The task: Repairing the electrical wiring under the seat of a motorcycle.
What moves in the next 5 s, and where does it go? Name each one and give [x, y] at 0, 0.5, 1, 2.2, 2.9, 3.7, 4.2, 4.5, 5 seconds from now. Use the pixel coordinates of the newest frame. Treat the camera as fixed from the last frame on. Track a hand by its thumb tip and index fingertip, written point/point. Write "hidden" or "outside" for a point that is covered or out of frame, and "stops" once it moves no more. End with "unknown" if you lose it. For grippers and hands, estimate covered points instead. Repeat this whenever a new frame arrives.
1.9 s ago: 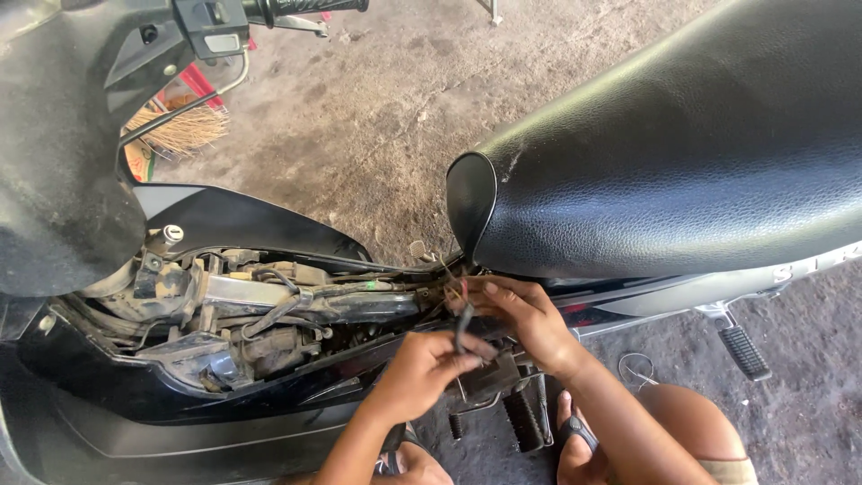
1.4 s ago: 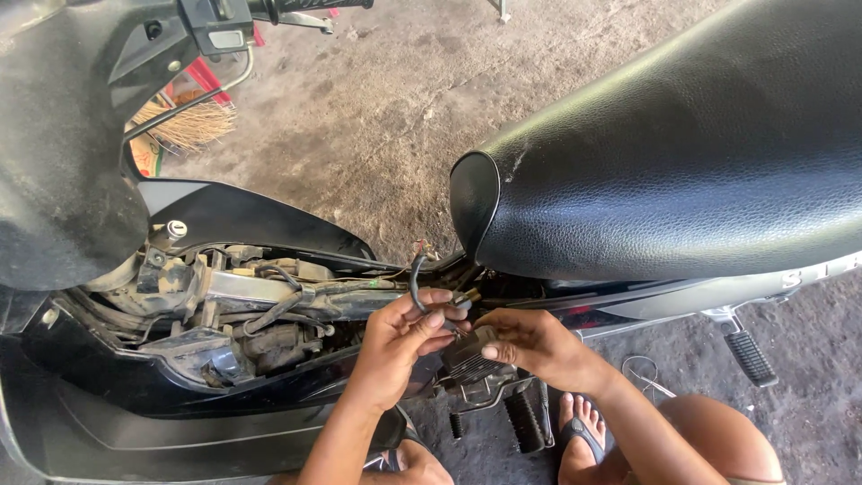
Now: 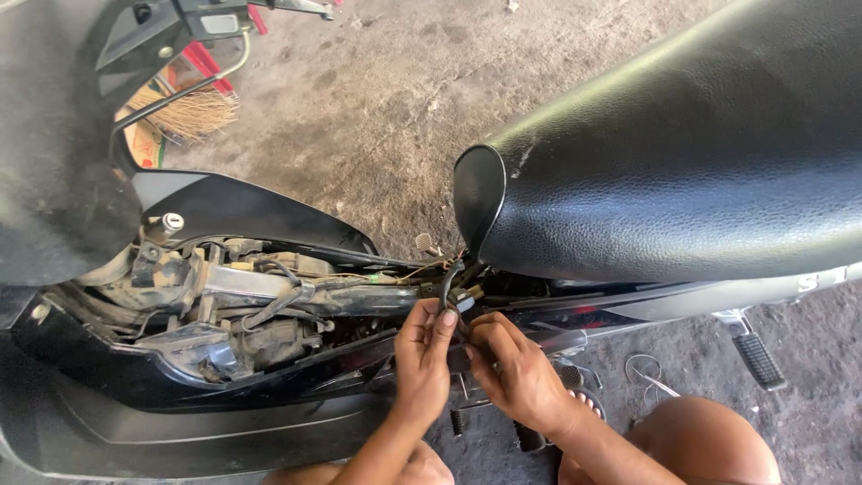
finned voltage regulator with wire lead: [459, 353] [459, 362] [469, 369] [449, 365] [435, 380] [390, 369] [368, 378] [392, 362] [418, 336]
left hand: [452, 314]/[456, 314] [446, 314]/[452, 316] [442, 318]/[447, 317] [439, 311]/[442, 307] [421, 300]/[427, 300] [356, 324]/[358, 322] [319, 370]/[321, 354] [353, 372]/[350, 349] [409, 347]/[403, 323]
right hand: [471, 356]/[476, 340] [474, 371]/[472, 346] [465, 370]/[469, 348] [459, 352]/[460, 352] [441, 359]/[437, 350] [408, 360]/[406, 352] [390, 361]/[378, 345] [413, 341]/[400, 333] [436, 321]/[420, 317]

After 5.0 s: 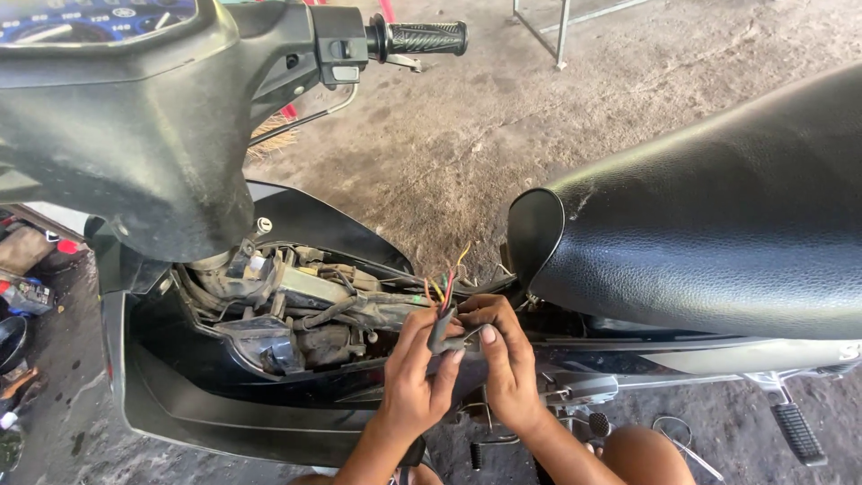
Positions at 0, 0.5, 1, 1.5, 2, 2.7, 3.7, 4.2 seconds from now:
finned voltage regulator with wire lead: [466, 339] [482, 333] [482, 334] [487, 347] [495, 341] [484, 350] [485, 346] [449, 347]
left hand: [459, 348]/[455, 327] [479, 371]/[462, 343] [483, 386]/[468, 357] [487, 378]/[480, 351] [489, 360]/[490, 351] [473, 342]/[468, 349] [488, 335]/[481, 340] [461, 371]/[449, 331]
right hand: [484, 329]/[467, 324] [484, 344]/[480, 322] [492, 359]/[483, 332] [503, 327]/[483, 322] [512, 313]/[483, 316] [510, 328]/[470, 325] [513, 328]/[473, 320] [500, 330]/[485, 328]

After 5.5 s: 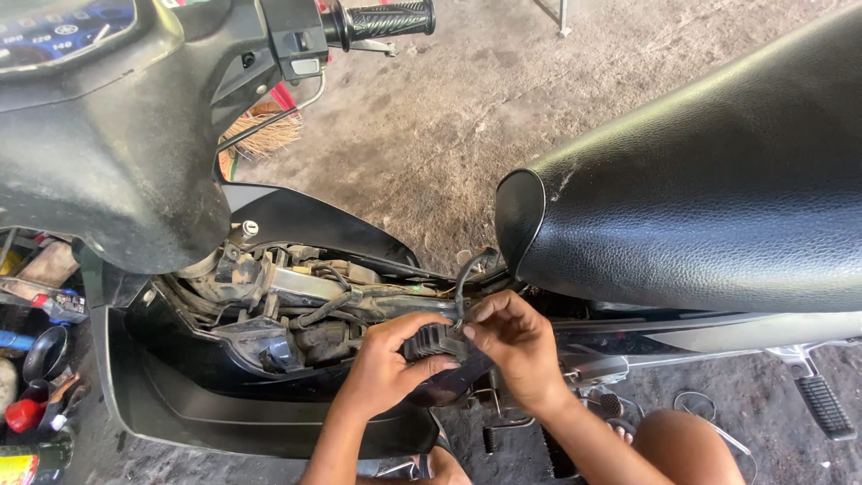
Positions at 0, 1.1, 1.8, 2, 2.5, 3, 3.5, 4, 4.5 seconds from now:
left hand: [455, 364]/[445, 323] [465, 356]/[453, 316] [434, 371]/[436, 318] [435, 372]/[437, 320] [441, 372]/[437, 314] [447, 366]/[440, 315] [450, 363]/[445, 305] [454, 361]/[443, 320] [462, 355]/[450, 317]
right hand: [468, 334]/[479, 321] [474, 326]/[488, 321] [461, 330]/[455, 319] [459, 333]/[455, 322] [463, 339]/[459, 329] [467, 346]/[465, 332] [467, 326]/[466, 305] [461, 331]/[462, 325] [470, 325]/[470, 318]

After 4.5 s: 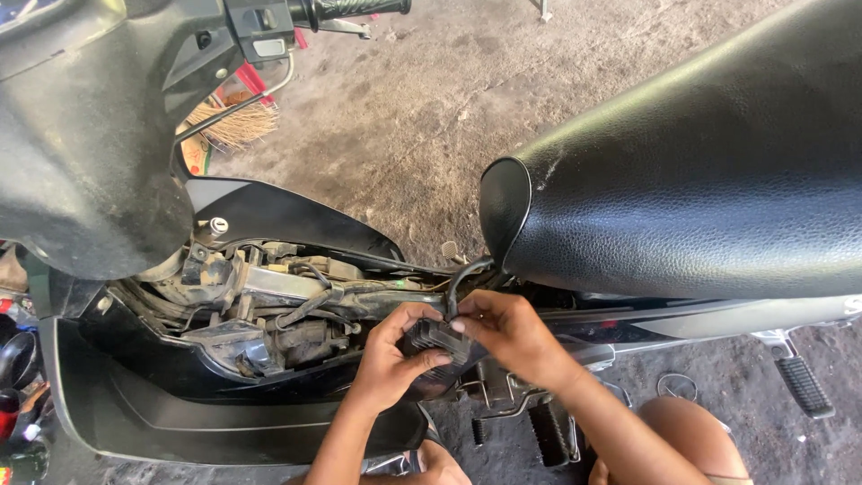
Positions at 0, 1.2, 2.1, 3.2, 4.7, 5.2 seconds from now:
finned voltage regulator with wire lead: [435, 344] [442, 343] [440, 339] [440, 340] [423, 329] [426, 344]
left hand: [450, 359]/[437, 320] [454, 359]/[439, 324] [449, 360]/[437, 322] [462, 342]/[442, 317] [426, 352]/[419, 357] [429, 362]/[411, 358]

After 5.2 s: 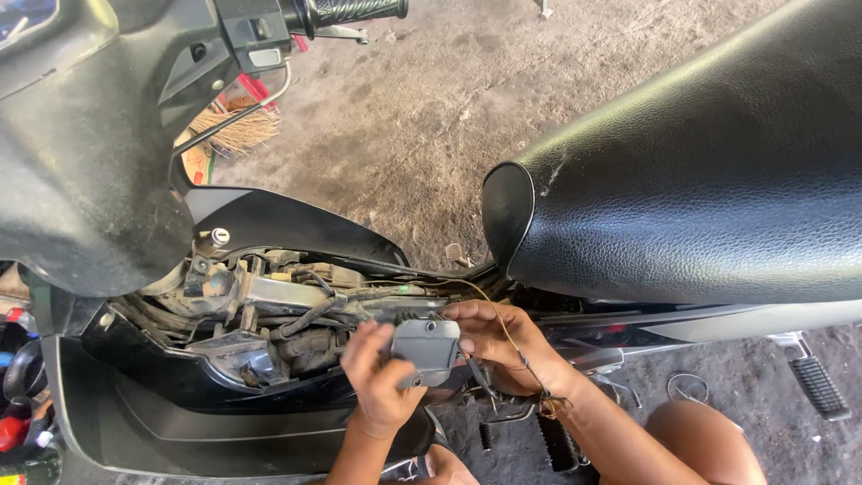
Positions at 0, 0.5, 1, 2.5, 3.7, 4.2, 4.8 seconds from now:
finned voltage regulator with wire lead: [424, 349] [418, 327] [407, 327] [426, 323] [438, 326] [420, 310] [409, 323]
left hand: [428, 366]/[410, 363] [437, 349]/[398, 290] [418, 344]/[384, 294] [437, 347]/[430, 295] [421, 327]/[440, 303] [426, 326]/[411, 280] [426, 331]/[395, 288]
right hand: [464, 342]/[444, 314] [462, 332]/[453, 303] [448, 334]/[444, 308] [459, 344]/[469, 323] [452, 341]/[464, 310] [452, 344]/[461, 308] [451, 352]/[456, 325]

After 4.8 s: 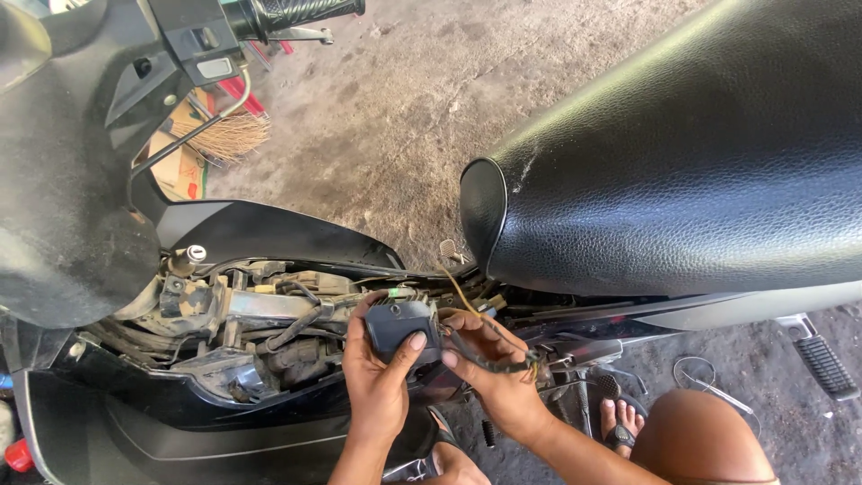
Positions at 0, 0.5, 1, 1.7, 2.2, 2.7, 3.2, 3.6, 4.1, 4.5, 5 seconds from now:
finned voltage regulator with wire lead: [401, 330] [418, 339] [424, 339] [428, 344] [430, 356] [348, 393] [415, 388] [443, 400] [448, 419] [440, 392] [439, 387]
left hand: [419, 337]/[386, 294] [439, 342]/[395, 310] [448, 344]/[400, 316] [448, 347]/[419, 306] [444, 357]/[427, 317] [343, 367]/[324, 344] [417, 369]/[409, 357] [460, 393]/[448, 381] [453, 373]/[455, 346] [441, 345]/[447, 336] [440, 349]/[443, 337]
right hand: [447, 358]/[451, 328] [461, 338]/[460, 319] [467, 330]/[467, 316] [463, 335]/[461, 314] [464, 340]/[454, 324] [370, 356]/[365, 332] [456, 356]/[438, 334] [516, 340]/[480, 345] [500, 352]/[488, 361] [482, 357]/[471, 356] [468, 367]/[465, 359]

